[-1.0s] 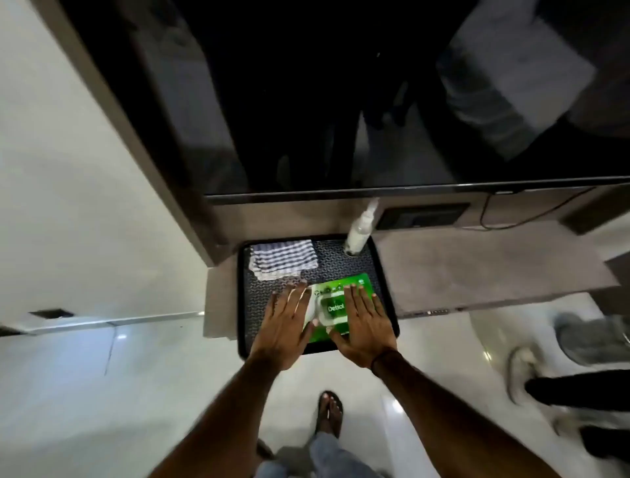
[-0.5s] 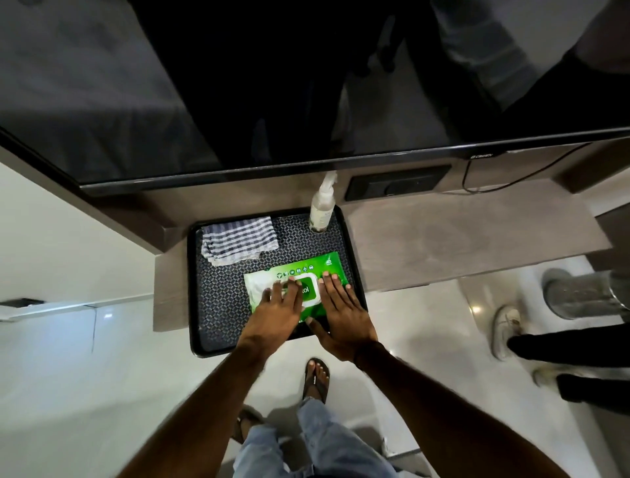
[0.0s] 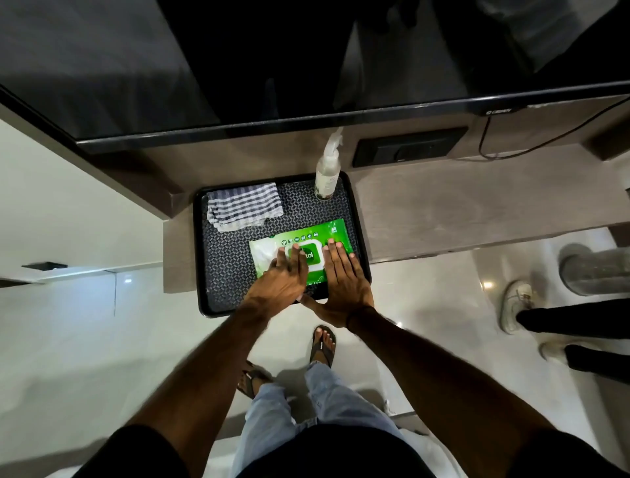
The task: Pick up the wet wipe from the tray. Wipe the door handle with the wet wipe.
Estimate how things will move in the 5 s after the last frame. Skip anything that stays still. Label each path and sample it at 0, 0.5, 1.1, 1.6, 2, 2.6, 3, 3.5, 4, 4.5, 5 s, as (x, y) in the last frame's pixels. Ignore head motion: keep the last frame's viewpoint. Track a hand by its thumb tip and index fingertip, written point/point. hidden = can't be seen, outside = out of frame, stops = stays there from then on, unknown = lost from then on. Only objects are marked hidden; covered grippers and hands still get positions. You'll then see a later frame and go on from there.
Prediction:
green wet wipe pack: (301, 256) (303, 266) (302, 262) (293, 268) (279, 284) hidden hidden hidden hidden hidden hidden
small white wet wipe: hidden hidden (307, 253) (292, 266) (119, 278) outside outside outside outside outside outside
left hand: (285, 295)/(282, 258) (273, 264)/(279, 257) (295, 236)/(290, 234) (280, 236)/(274, 236) (114, 284)/(109, 286) outside outside outside outside outside outside
right hand: (300, 293)/(329, 247) (298, 299)/(330, 250) (313, 259)/(313, 245) (293, 272)/(304, 268) (125, 282)/(130, 273) outside outside outside outside outside outside

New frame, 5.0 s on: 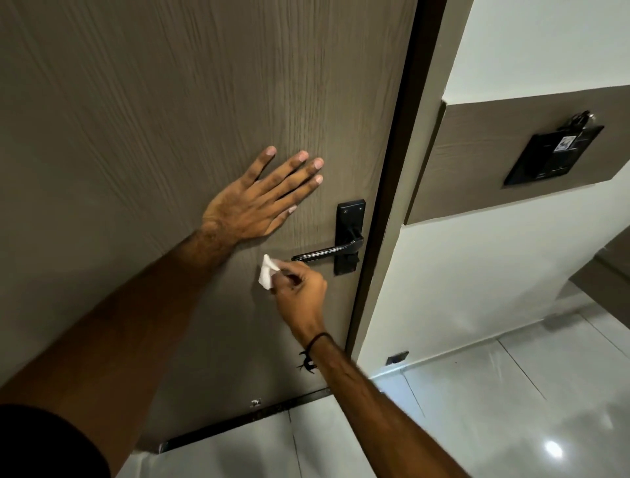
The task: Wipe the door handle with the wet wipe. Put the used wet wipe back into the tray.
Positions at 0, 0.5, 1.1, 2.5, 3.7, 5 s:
small white wet wipe: (268, 272) (348, 262) (367, 248) (321, 243) (377, 317) outside
left hand: (297, 204)/(322, 172) (299, 205)/(322, 171) (299, 204)/(323, 171) (299, 205)/(322, 172) (360, 280)/(355, 275) outside
right hand: (276, 273)/(269, 263) (343, 274)/(348, 260) (368, 249)/(375, 249) (336, 245)/(327, 236) (376, 319)/(382, 316) outside

